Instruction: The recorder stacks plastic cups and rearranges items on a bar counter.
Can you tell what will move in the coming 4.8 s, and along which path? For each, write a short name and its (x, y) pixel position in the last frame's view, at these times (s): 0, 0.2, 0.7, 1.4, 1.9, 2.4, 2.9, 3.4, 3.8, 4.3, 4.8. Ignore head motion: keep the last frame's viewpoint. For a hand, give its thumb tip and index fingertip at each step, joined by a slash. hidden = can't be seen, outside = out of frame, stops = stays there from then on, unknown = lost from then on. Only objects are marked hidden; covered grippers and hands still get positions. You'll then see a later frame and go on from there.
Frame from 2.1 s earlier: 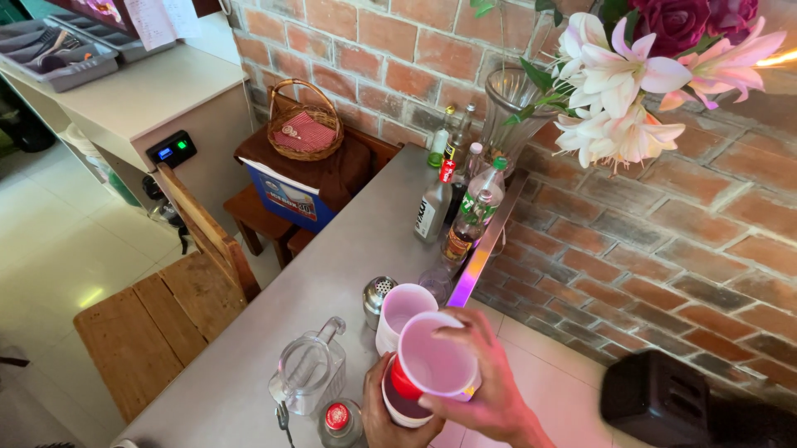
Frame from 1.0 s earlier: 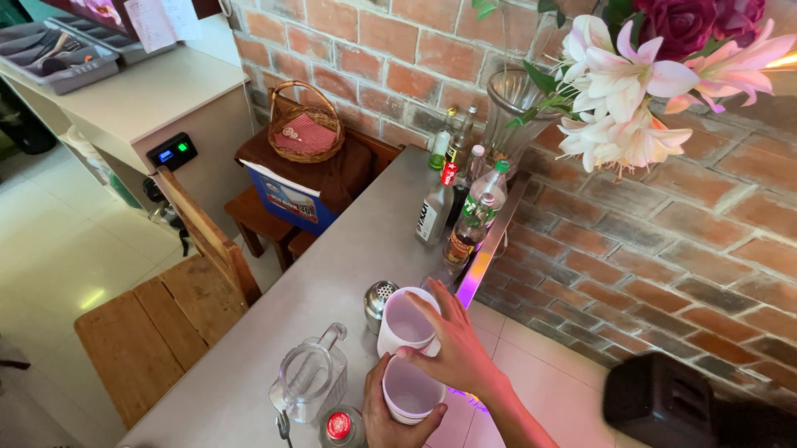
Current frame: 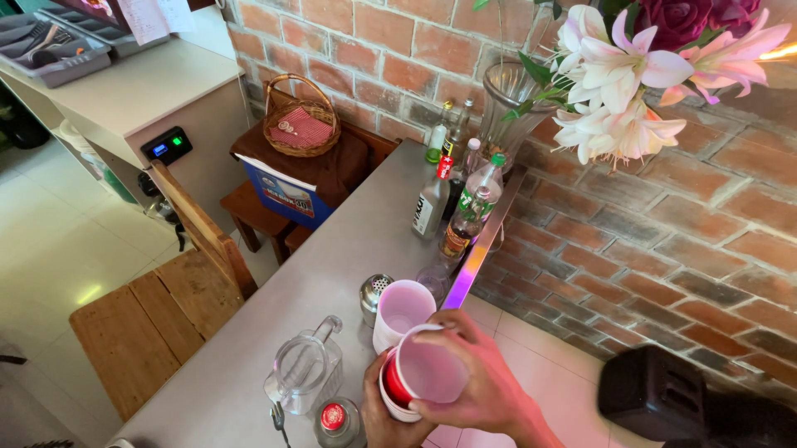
short stack of red plastic cups: (401, 391) (407, 387) (410, 384) (414, 386) (413, 391) (409, 391) (406, 388) (414, 391) (424, 391) (410, 398) (409, 387)
red plastic cup: (426, 366) (440, 336) (409, 308) (408, 309) (408, 309) hidden hidden hidden hidden hidden hidden
red plastic cup: hidden (408, 382) (411, 378) (415, 381) (415, 388) (438, 318) (406, 307) (409, 308) (409, 308) hidden hidden
red plastic cup: hidden hidden hidden hidden hidden (409, 386) (406, 383) (417, 385) (428, 389) (441, 350) (415, 303)
right hand: (416, 405)/(416, 339) (429, 377)/(448, 315) (392, 336)/(397, 287) (406, 376)/(408, 330) (413, 438)/(396, 361) (422, 354)/(434, 300) (390, 340)/(399, 286) (409, 405)/(400, 348) (434, 439)/(405, 358) (432, 399)/(434, 325) (404, 340)/(403, 292)

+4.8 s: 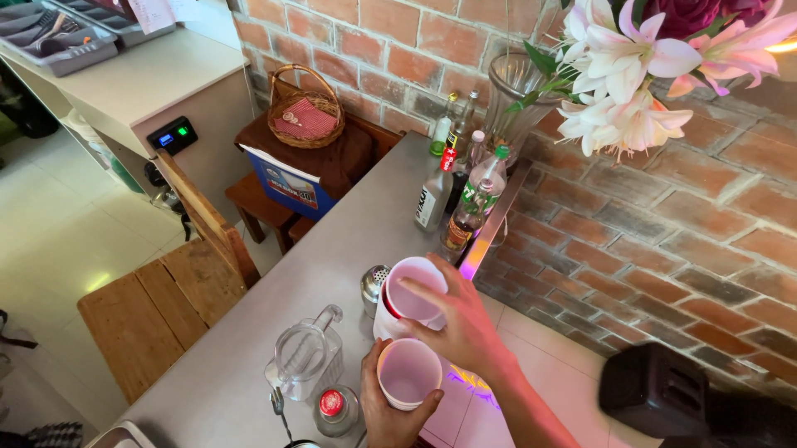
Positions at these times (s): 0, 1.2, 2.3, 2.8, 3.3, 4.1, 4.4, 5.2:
short stack of red plastic cups: (408, 373) (425, 378) (408, 371) (412, 370) (419, 374) (409, 360) (408, 360) (426, 367)
red plastic cup: (408, 370) (429, 376) (411, 298) (415, 292) (415, 292) hidden hidden hidden
red plastic cup: hidden hidden (408, 369) (414, 366) (425, 371) (460, 288) (415, 292) (424, 292)
red plastic cup: hidden hidden hidden hidden hidden (410, 359) (408, 357) (432, 366)
left hand: (440, 391)/(378, 340) (459, 401)/(397, 347) (438, 388)/(380, 339) (447, 389)/(379, 340) (461, 394)/(393, 350) (444, 374)/(373, 335) (441, 372)/(376, 331) (461, 393)/(394, 344)
right hand: (404, 327)/(404, 280) (423, 420)/(407, 350) (395, 328)/(397, 284) (406, 361)/(410, 326) (414, 419)/(415, 347) (449, 320)/(477, 273) (399, 322)/(403, 288) (433, 417)/(416, 345)

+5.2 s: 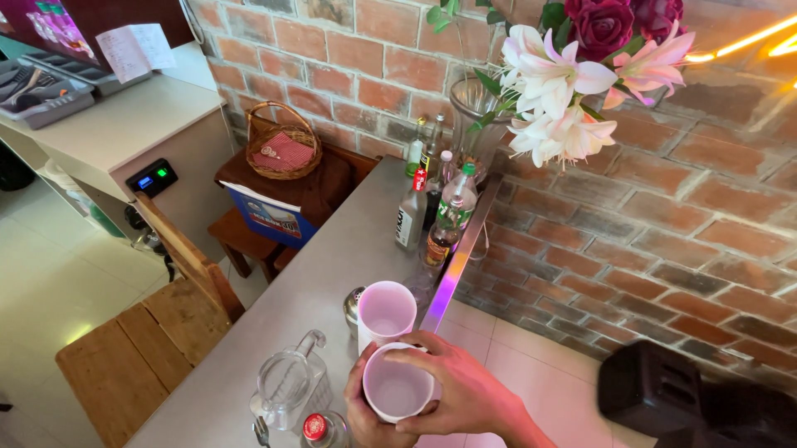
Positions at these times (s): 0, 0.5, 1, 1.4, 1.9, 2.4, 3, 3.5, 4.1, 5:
short stack of red plastic cups: (397, 383) (390, 393) (385, 378) (387, 381) (395, 382) (410, 382) (389, 383) (382, 379) (416, 382) (402, 384)
red plastic cup: (398, 380) (405, 368) (395, 301) (386, 308) (386, 304) (386, 304) hidden hidden hidden hidden
red plastic cup: hidden hidden (384, 376) (386, 379) (396, 379) (415, 379) (419, 302) (381, 307) (388, 302) (388, 302)
red plastic cup: hidden hidden hidden hidden hidden hidden (389, 380) (382, 378) (419, 379) (444, 328)
left hand: (434, 406)/(364, 363) (430, 396)/(360, 356) (421, 393)/(352, 352) (422, 397)/(356, 353) (430, 392)/(360, 358) (440, 399)/(377, 357) (425, 395)/(356, 359) (418, 393)/(351, 353) (452, 405)/(387, 354) (441, 395)/(372, 349)
right hand: (400, 430)/(382, 360) (407, 414)/(400, 350) (383, 339)/(387, 299) (371, 343)/(374, 305) (388, 411)/(385, 345) (403, 426)/(396, 357) (408, 338)/(426, 288) (368, 342)/(377, 288) (409, 414)/(401, 347) (438, 375)/(455, 311)

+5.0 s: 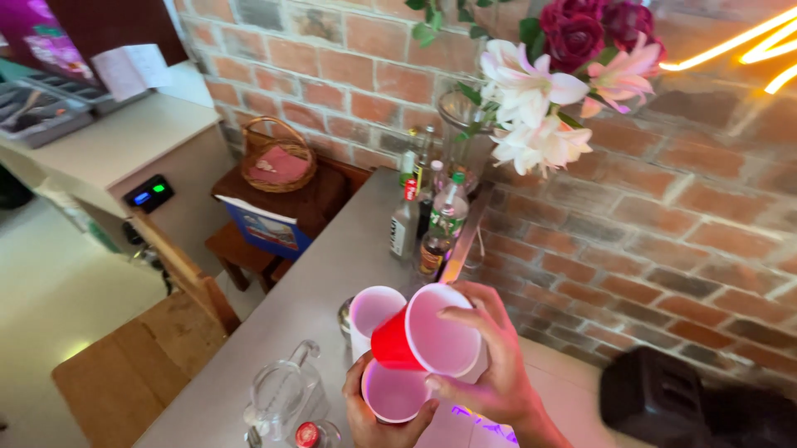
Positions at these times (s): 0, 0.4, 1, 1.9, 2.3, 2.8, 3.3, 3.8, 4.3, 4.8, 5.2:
tall stack of red plastic cups: (371, 322) (371, 322) (371, 322) (371, 322) (371, 322) (371, 322) (379, 322) (375, 321) (367, 314) (369, 300) (365, 302)
short stack of red plastic cups: (395, 391) (366, 379) (393, 381) hidden hidden hidden hidden hidden hidden hidden hidden
red plastic cup: (431, 332) (382, 299) (375, 310) (375, 310) hidden hidden hidden hidden hidden hidden hidden
red plastic cup: (395, 391) (366, 379) (393, 381) (445, 330) (397, 303) (375, 305) (383, 303) (375, 306) (368, 310) (370, 301) (362, 300)
left hand: (433, 401)/(364, 357) (402, 389)/(328, 359) (432, 405)/(358, 355) (452, 408)/(379, 356) (415, 391)/(343, 362) (400, 370)/(341, 346) (407, 359)/(354, 329) (392, 342)/(343, 325) (366, 328)/(335, 312) (369, 312)/(341, 300) (349, 324)/(339, 313)
right hand: (425, 379)/(441, 315) (368, 335)/(374, 296) (388, 360)/(393, 314) (432, 381)/(447, 309) (384, 350)/(390, 297) (365, 342)/(368, 288) (393, 323)/(401, 278) (397, 315)/(383, 290) (398, 315)/(376, 298) (405, 305)/(377, 297) (388, 295)/(366, 299)

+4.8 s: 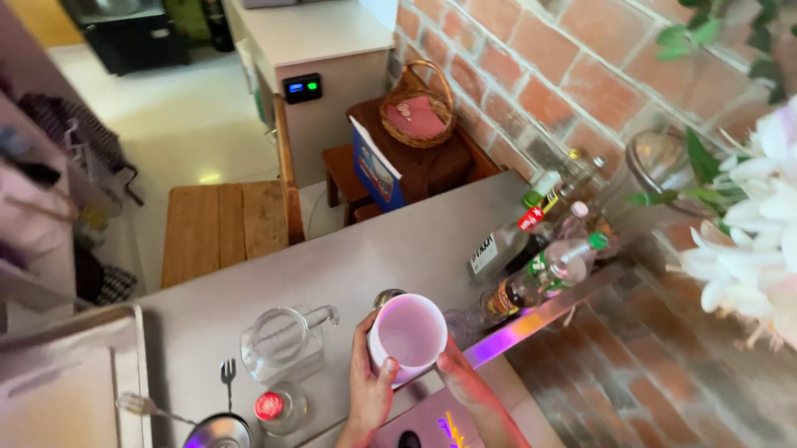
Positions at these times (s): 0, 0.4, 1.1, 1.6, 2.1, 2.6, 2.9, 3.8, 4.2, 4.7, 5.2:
tall stack of red plastic cups: (406, 337) (405, 328) (399, 332) (401, 330) (414, 326) (466, 331) (496, 346) (485, 253) (469, 237) (463, 238) (468, 246)
red plastic cup: (410, 331) (407, 318) (401, 325) (403, 321) (417, 316) (472, 322) (505, 338) (492, 246) (475, 229) (469, 228) (474, 234)
left hand: (396, 356)/(381, 314) (372, 346)/(374, 318) (360, 348)/(368, 326) (357, 347)/(367, 322) (366, 346)/(378, 319) (409, 341)/(411, 316) (439, 339)/(454, 321) (442, 254)/(451, 240) (430, 237)/(440, 226) (429, 239)/(436, 232) (437, 244)/(442, 238)
right hand: (443, 359)/(423, 322) (435, 327)/(413, 311) (424, 333)/(404, 321) (430, 330)/(411, 312) (444, 328)/(419, 314) (495, 342)/(469, 316) (531, 360)/(496, 325) (508, 270)/(485, 253) (490, 253)/(471, 242) (486, 254)/(470, 243) (492, 261)/(471, 253)

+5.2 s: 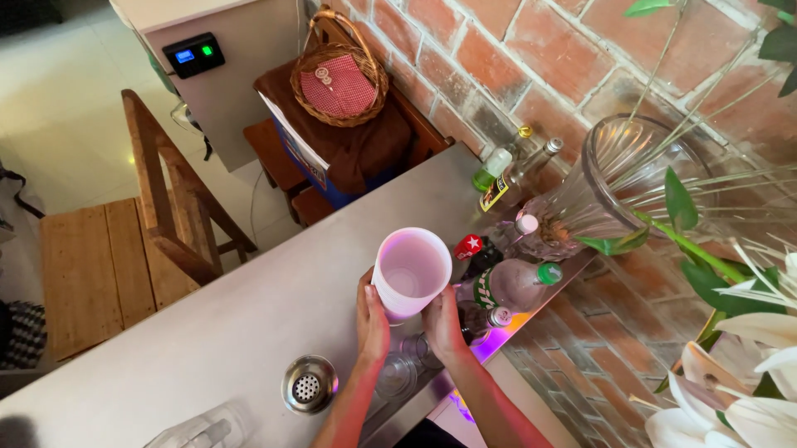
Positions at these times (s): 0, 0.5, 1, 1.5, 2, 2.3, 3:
steel cocktail shaker: (309, 385) (309, 385) (309, 385) (309, 385) (308, 379) (315, 373) (361, 405)
left hand: (367, 284)/(378, 265) (375, 287)/(379, 263) (403, 324)/(362, 283) (393, 381)/(344, 343) (326, 410)/(270, 379) (324, 398)/(282, 365) (378, 426)/(339, 374)
right hand: (443, 281)/(418, 270) (456, 282)/(432, 266) (476, 314)/(458, 274) (413, 359)/(399, 320) (305, 405)/(303, 355) (306, 410)/(305, 346) outside/(350, 387)

